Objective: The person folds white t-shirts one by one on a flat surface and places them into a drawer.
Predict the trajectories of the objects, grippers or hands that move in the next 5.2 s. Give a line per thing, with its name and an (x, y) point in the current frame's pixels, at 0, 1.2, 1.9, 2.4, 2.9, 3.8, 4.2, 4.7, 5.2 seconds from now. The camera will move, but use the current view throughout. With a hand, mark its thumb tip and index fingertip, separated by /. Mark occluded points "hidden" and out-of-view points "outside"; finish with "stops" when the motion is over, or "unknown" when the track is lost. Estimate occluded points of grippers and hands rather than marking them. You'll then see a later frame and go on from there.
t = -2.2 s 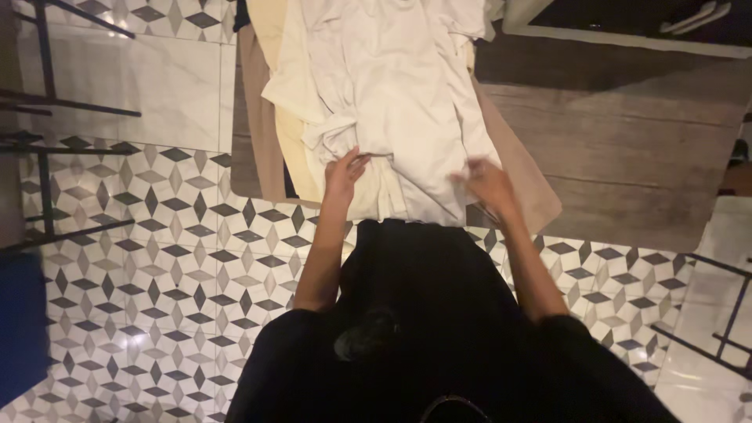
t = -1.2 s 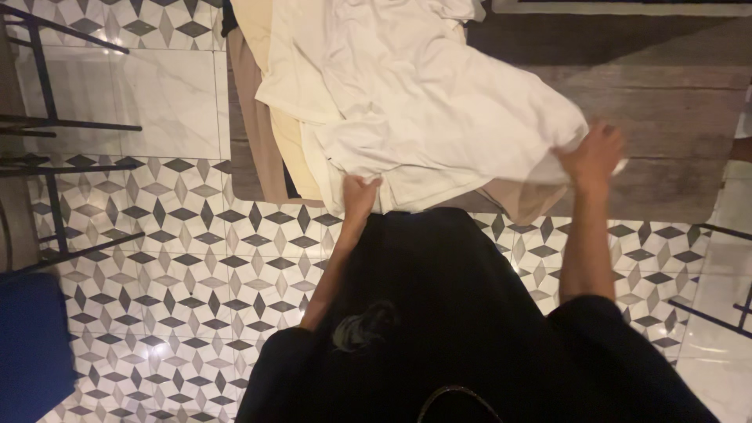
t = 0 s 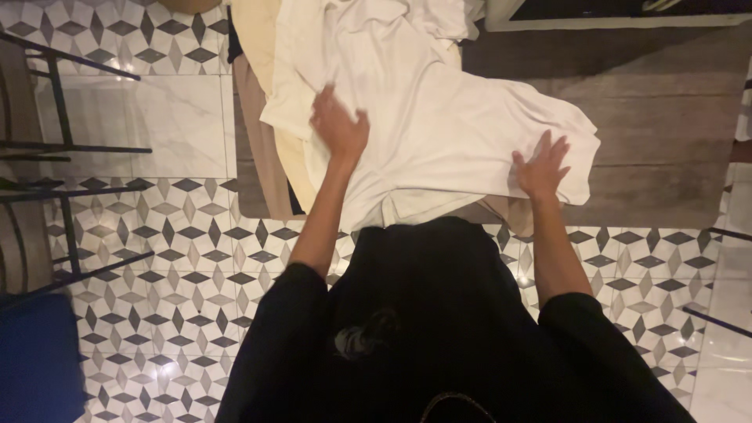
white t-shirt with dark logo and piping: (432, 120) (442, 101) (437, 89) (447, 98) (438, 91) (435, 87) (445, 88) (455, 99) (457, 105)
left hand: (359, 113)/(328, 86) outside (323, 116)/(288, 106) (345, 171)/(341, 170) (343, 177)/(332, 184) (336, 177)/(344, 179) (338, 163)/(325, 155) (349, 68)/(327, 53) (317, 86)/(301, 83)
right hand: (514, 155)/(551, 132) (506, 144)/(546, 121) (517, 155)/(554, 135) (523, 164)/(553, 142) (572, 158)/(588, 159) (592, 134)/(602, 134) (540, 140)/(569, 124) (469, 172)/(496, 145) (516, 159)/(536, 144)

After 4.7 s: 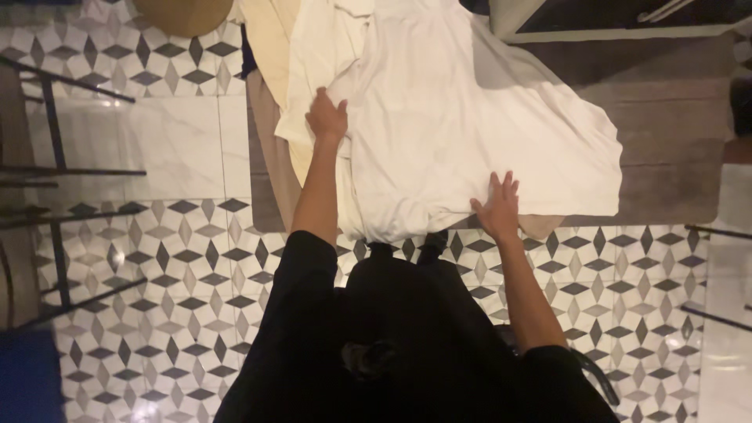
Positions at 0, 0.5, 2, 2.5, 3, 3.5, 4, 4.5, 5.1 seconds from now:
white t-shirt with dark logo and piping: (452, 127) (455, 134) (465, 97) (451, 114) (451, 158) (478, 179) (484, 180) (480, 162) (489, 155)
left hand: (344, 101)/(321, 87) (312, 121)/(296, 119) outside (377, 156)/(363, 127) (343, 230)/(334, 206) (382, 267)/(374, 264) (395, 272)/(386, 265) (403, 268)/(397, 259) (404, 268)/(418, 245)
right hand: (472, 200)/(497, 172) (519, 186)/(539, 170) (565, 50)/(575, 45) (467, 160)/(485, 131) (526, 191)/(550, 172) (430, 265)/(436, 257) (428, 277)/(444, 259) (423, 290)/(421, 271) (452, 254)/(448, 241)

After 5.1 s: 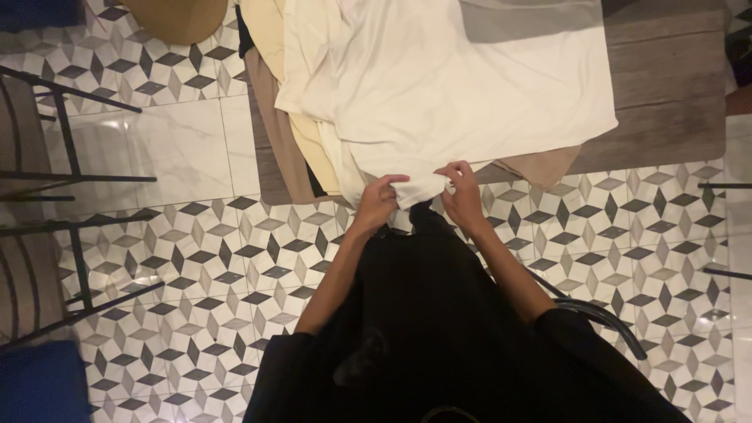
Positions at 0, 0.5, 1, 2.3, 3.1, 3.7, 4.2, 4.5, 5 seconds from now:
white t-shirt with dark logo and piping: (464, 76) (464, 69) (465, 70) (454, 94) (447, 91) (449, 90) (447, 83) (443, 84) (434, 77)
left hand: (396, 205)/(407, 180) (400, 177)/(405, 168) (398, 157)/(394, 169) (397, 122)/(396, 114) (368, 150)/(367, 148) (395, 137)/(373, 130) (383, 135)/(361, 126) (367, 171)/(362, 162) (346, 155)/(338, 141)
right hand: (442, 185)/(435, 172) (442, 181)/(434, 167) (423, 184)/(436, 169) (451, 133)/(449, 128) (442, 144)/(445, 146) (437, 145)/(445, 150) (436, 138)/(455, 131) (437, 162)/(454, 143) (461, 150)/(470, 137)

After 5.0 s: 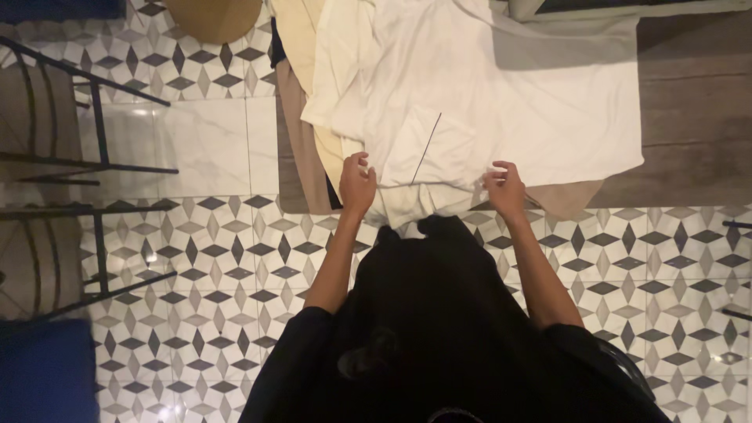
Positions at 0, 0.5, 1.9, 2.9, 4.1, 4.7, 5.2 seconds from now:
white t-shirt with dark logo and piping: (488, 103) (488, 103) (437, 93) (459, 108) (463, 127) stops
left hand: (372, 169)/(367, 154) (363, 63)/(348, 44) (351, 24)/(355, 2) (376, 109)/(364, 89) (363, 94)/(366, 94) (388, 89)/(382, 86) (365, 80)/(363, 102)
right hand: (486, 175)/(496, 164) (446, 81)/(457, 64) outside (442, 69)/(453, 59) (430, 54)/(431, 48) (426, 62)/(442, 51) (425, 58)/(442, 58)

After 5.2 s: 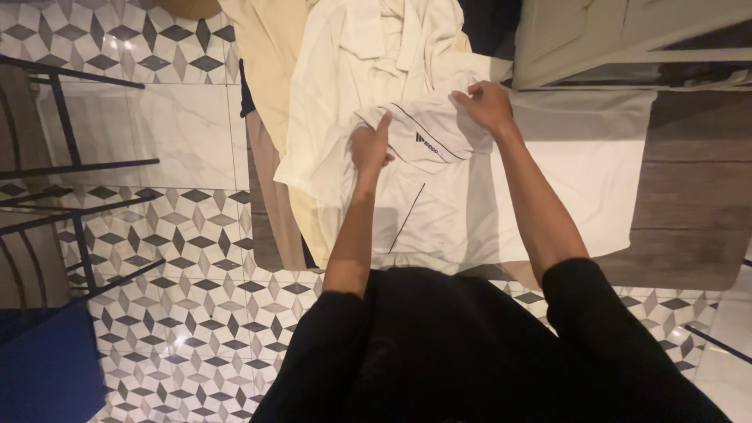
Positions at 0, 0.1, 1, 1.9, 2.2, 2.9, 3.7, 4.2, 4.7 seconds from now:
white t-shirt with dark logo and piping: (484, 179) (488, 181) (487, 185) (482, 183) (483, 187) (483, 183) (521, 191) stops
left hand: (388, 117)/(381, 137) (387, 108)/(384, 128) (402, 140)/(397, 138) (395, 139)/(375, 142) (375, 115)/(373, 123) (379, 132)/(363, 131) (418, 237)/(402, 209) (413, 277)/(408, 259) (410, 275)/(405, 264)
right hand: (457, 95)/(474, 95) (457, 89)/(469, 90) (464, 136)/(479, 101) (469, 117)/(485, 111) (464, 90)/(473, 94) (469, 109)/(498, 84) (601, 238)/(645, 239) (626, 273)/(642, 273) (640, 277)/(636, 277)

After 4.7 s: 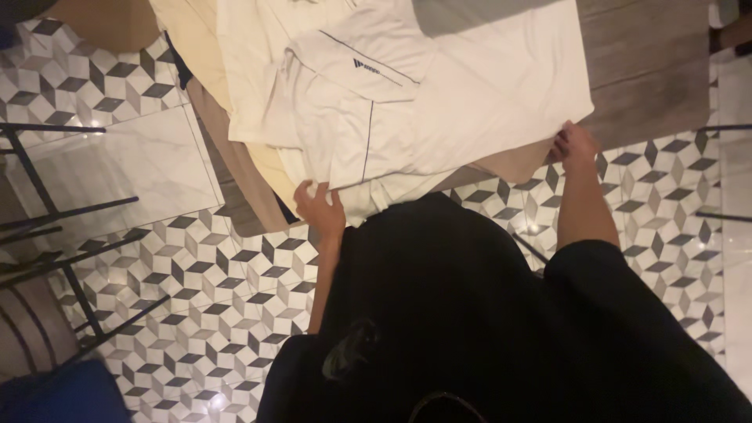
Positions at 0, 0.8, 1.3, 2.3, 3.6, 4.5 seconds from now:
white t-shirt with dark logo and piping: (435, 85) (429, 66) (417, 69) (414, 62) (418, 48) (428, 86)
left hand: (338, 191)/(328, 181) (336, 176)/(327, 183) (334, 177)/(325, 164) (318, 151)/(314, 146) (308, 131)/(288, 120) (296, 177)/(297, 173)
right hand: (566, 116)/(566, 119) (578, 91)/(601, 88) (576, 92)/(582, 81) (592, 67)/(588, 62) (529, 57)/(529, 54) (565, 105)/(567, 105)

